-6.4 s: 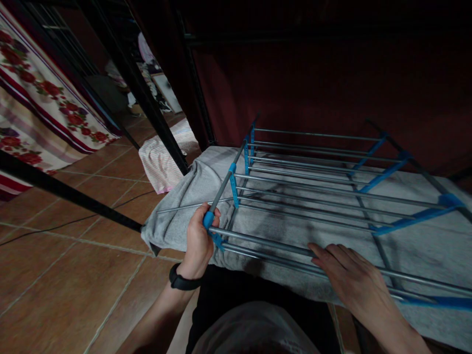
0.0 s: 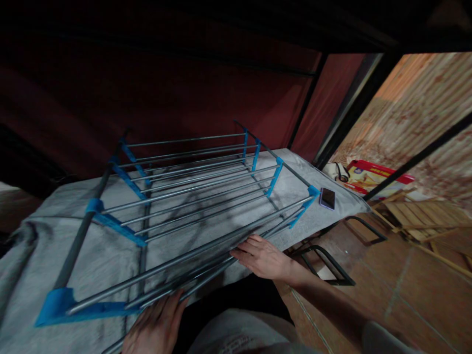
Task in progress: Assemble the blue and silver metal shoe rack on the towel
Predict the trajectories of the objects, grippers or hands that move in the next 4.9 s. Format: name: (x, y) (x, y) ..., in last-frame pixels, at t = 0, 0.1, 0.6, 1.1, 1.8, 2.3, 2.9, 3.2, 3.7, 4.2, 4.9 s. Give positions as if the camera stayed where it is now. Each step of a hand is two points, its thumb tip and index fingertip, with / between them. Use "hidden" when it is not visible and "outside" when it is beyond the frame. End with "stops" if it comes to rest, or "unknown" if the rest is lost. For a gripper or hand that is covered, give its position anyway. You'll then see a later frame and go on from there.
blue and silver metal shoe rack: (203, 211) (203, 211) (198, 209) (196, 211) (197, 211) (193, 209) (192, 208) (191, 215) (184, 220) (186, 223) (190, 205)
left hand: (181, 306)/(185, 295) (184, 302)/(185, 291) outside/(49, 329) (56, 301)/(109, 300) (50, 305)/(103, 298) (68, 297)/(98, 306) (67, 294)/(115, 292) (68, 290)/(117, 288) (78, 287)/(122, 282) (73, 288)/(122, 281) (82, 285)/(125, 286)
right hand: (240, 263)/(232, 255) (233, 271)/(221, 264) (230, 260)/(215, 260) (225, 261)/(217, 255) (191, 281)/(170, 278) (201, 268)/(176, 271) (198, 267)/(177, 270) (196, 269)/(181, 268) (194, 271)/(191, 266) (194, 270)/(191, 265) (198, 269)/(186, 269)

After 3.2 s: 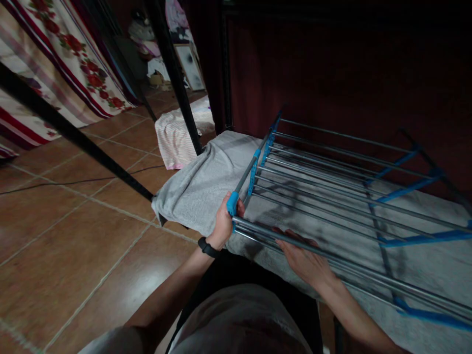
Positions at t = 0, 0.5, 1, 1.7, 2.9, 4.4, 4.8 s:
blue and silver metal shoe rack: (324, 206) (316, 207) (316, 211) (326, 197) (321, 185) (363, 188) (317, 189)
right hand: (283, 245)/(272, 233) (281, 246)/(277, 238) (282, 244)/(277, 237) (282, 246)/(273, 237) (287, 247)/(273, 236) (351, 259)/(330, 241) (319, 192)/(313, 180)

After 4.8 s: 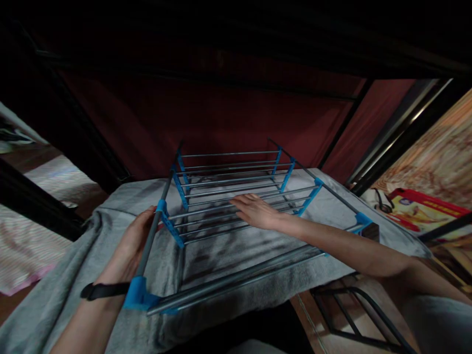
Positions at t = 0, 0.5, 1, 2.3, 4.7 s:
blue and silver metal shoe rack: (236, 211) (239, 213) (242, 211) (243, 212) (250, 205)
left hand: (159, 210)/(163, 210) (169, 200)/(176, 206) (168, 202)/(176, 209) (169, 200)/(175, 208) (220, 190)/(219, 180)
right hand: (238, 214)/(230, 205) (219, 210)/(222, 210) (220, 209)/(221, 209) (221, 210)/(221, 209) (317, 164)/(312, 163)

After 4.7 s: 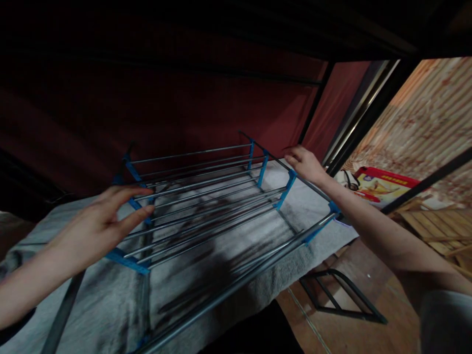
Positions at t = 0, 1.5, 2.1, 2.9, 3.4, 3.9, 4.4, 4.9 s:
blue and silver metal shoe rack: (214, 216) (220, 209) (220, 210) (208, 220) (218, 215) (217, 218) (214, 216) (212, 217)
left hand: (168, 207)/(169, 193) (277, 188)/(279, 188) (278, 189)/(279, 191) (274, 197)/(271, 191) (269, 198)/(270, 196) (270, 199)/(270, 196) (270, 198)/(270, 195) (267, 194)/(262, 191)
right hand: (285, 158)/(281, 156) (288, 172)/(283, 177) (288, 173)/(283, 177) (288, 177)/(284, 180) (288, 179)/(284, 179) (289, 180)/(284, 177) (288, 179)/(283, 181) (287, 174)/(283, 182)

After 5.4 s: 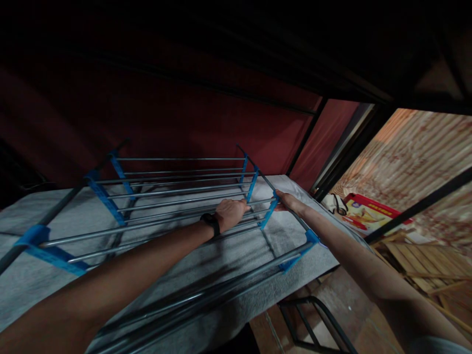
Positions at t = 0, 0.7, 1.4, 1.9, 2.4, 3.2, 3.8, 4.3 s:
blue and silver metal shoe rack: (192, 224) (190, 229) (190, 229) (183, 235) (180, 238) (177, 247) (156, 257) (160, 254)
silver metal rod: hidden hidden (233, 287) (233, 287) (233, 287) (214, 288) (209, 299) (209, 299)
left hand: (250, 208)/(244, 208) (211, 203)/(216, 186) outside outside outside outside outside outside
right hand: (275, 192)/(271, 199) (279, 193)/(276, 194) (278, 337)/(261, 326) (195, 289)/(200, 288) unknown

